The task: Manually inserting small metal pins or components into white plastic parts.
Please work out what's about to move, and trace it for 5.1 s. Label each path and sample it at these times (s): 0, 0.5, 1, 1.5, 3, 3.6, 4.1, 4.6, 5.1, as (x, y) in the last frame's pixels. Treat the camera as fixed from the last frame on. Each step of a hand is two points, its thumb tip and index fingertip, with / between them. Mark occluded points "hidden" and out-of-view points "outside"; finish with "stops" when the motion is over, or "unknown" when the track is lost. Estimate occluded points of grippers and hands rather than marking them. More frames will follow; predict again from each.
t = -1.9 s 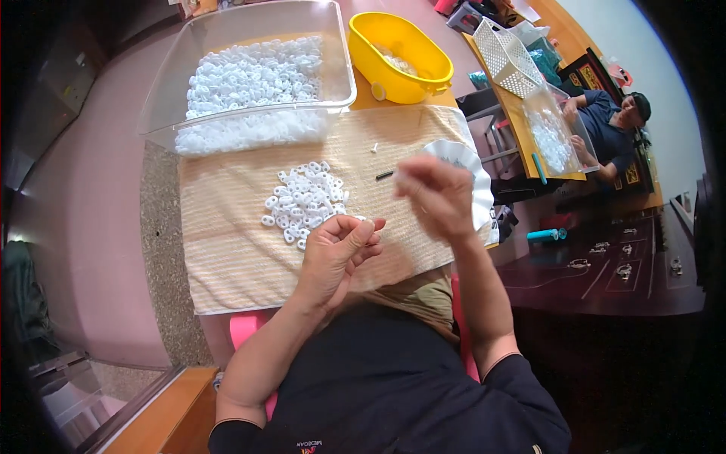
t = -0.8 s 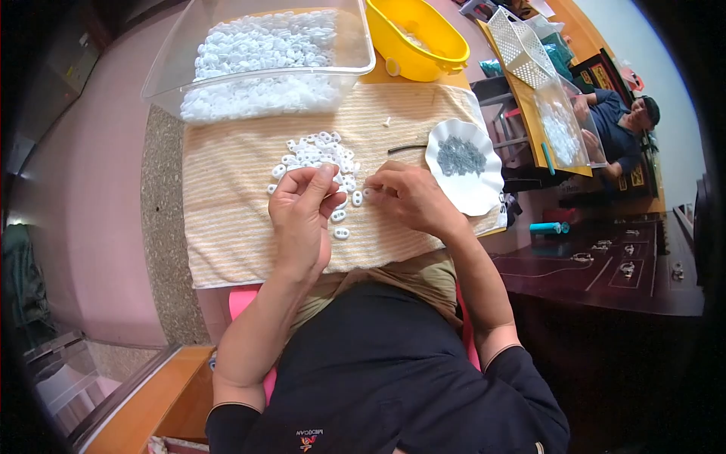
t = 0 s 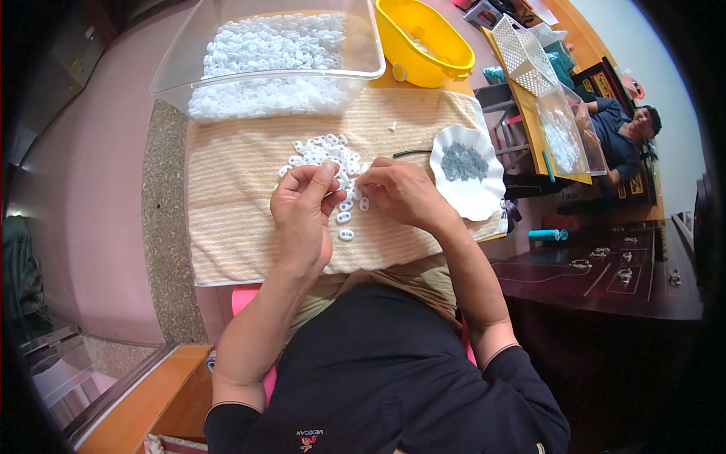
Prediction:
left hand: (327, 166)/(322, 170) (328, 168)/(326, 170) (342, 171)/(338, 167) (363, 184)/(365, 177) (346, 176)/(348, 167) (347, 178)/(348, 169) (350, 182)/(351, 172) (355, 184)/(356, 175) (356, 184)/(357, 177)
right hand: (370, 189)/(363, 183) (363, 186)/(361, 181) (371, 180)/(371, 178) (372, 191)/(372, 190) (404, 181)/(405, 169) (434, 191)/(435, 181) (459, 179)/(458, 168) (454, 181)/(455, 172) (454, 179)/(454, 178)

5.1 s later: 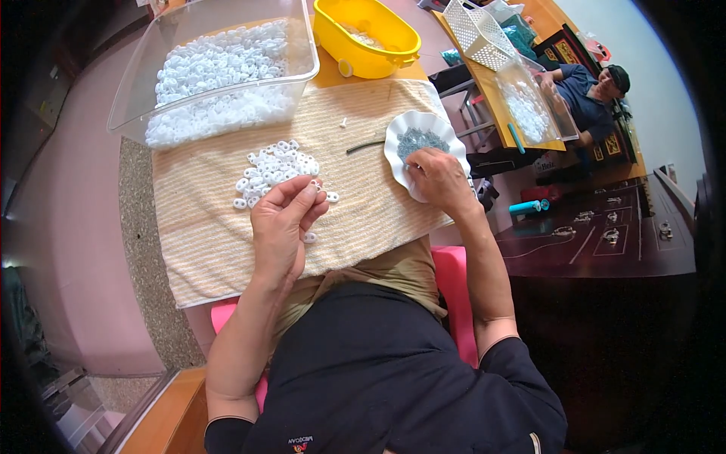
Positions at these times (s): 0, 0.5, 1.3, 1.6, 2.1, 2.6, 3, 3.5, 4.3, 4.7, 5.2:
small white plastic insert: (318, 184) (319, 185) (322, 186) (322, 186) (323, 187) (325, 188) (326, 189) (343, 199) (365, 223) (364, 216) (362, 214)
tiny metal spring: hidden hidden hidden hidden hidden hidden hidden (409, 175) (366, 215) stops
right hand: (414, 166)/(414, 165) (418, 169)/(416, 167) (419, 177)/(420, 173) (423, 176)/(421, 171) (426, 176)/(423, 172) (421, 178)/(420, 172) (422, 175)/(420, 170) (411, 178)/(413, 177) (368, 222)/(371, 213) (370, 215)/(368, 210) (370, 213)/(367, 215)

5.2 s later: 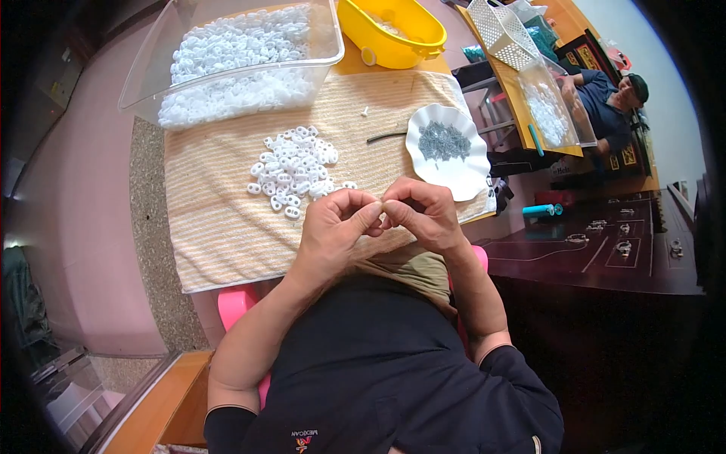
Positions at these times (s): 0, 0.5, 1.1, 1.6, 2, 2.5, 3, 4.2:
small white plastic insert: (381, 207) (380, 207) (377, 211) (375, 211) (372, 206) (369, 204) stops
tiny metal spring: hidden hidden (436, 163) (375, 200) (372, 198) (370, 198) (368, 199) (376, 198)
left hand: (377, 205)/(379, 208) (376, 202)/(380, 207) (373, 200)/(376, 209) (370, 198)/(374, 203) (366, 197)/(370, 202) (364, 197)/(368, 204) (362, 193)/(366, 201) (363, 201)/(365, 193)
right hand: (389, 205)/(386, 208) (386, 207)/(385, 203) (440, 166)/(443, 161) (379, 205)/(377, 199) (374, 202)/(377, 201) (373, 203)/(380, 199) (373, 205)/(376, 197) (382, 199)/(378, 197)

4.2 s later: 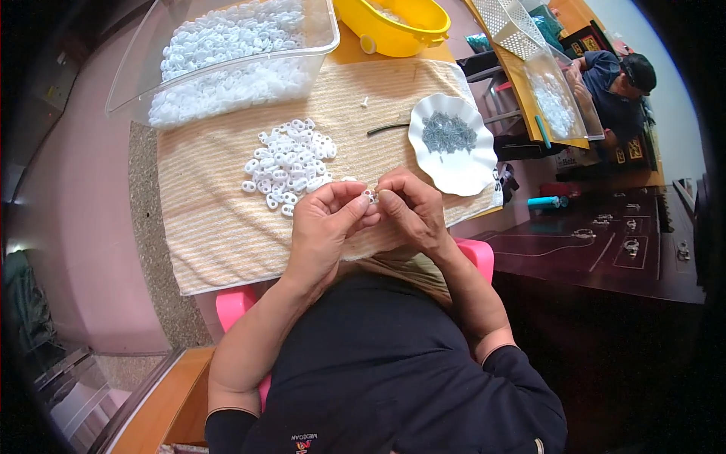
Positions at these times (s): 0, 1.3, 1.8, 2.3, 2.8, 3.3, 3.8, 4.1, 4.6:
small white plastic insert: (371, 196) (370, 198) (370, 197) (369, 195) (355, 185) (317, 164) (323, 167) (326, 169) (332, 173)
white oval two-hole plastic shell: (349, 179) (349, 179) (349, 179) (349, 179) (349, 179) (349, 179) (346, 186) (346, 184) (365, 181)
right hand: (383, 195)/(379, 193) (382, 198)/(378, 199) (378, 199)/(376, 201) (378, 195)/(371, 198) (383, 191)/(373, 180) (369, 189)/(366, 178) (361, 188)/(359, 180) (359, 196)/(356, 182) (366, 190)/(361, 172)

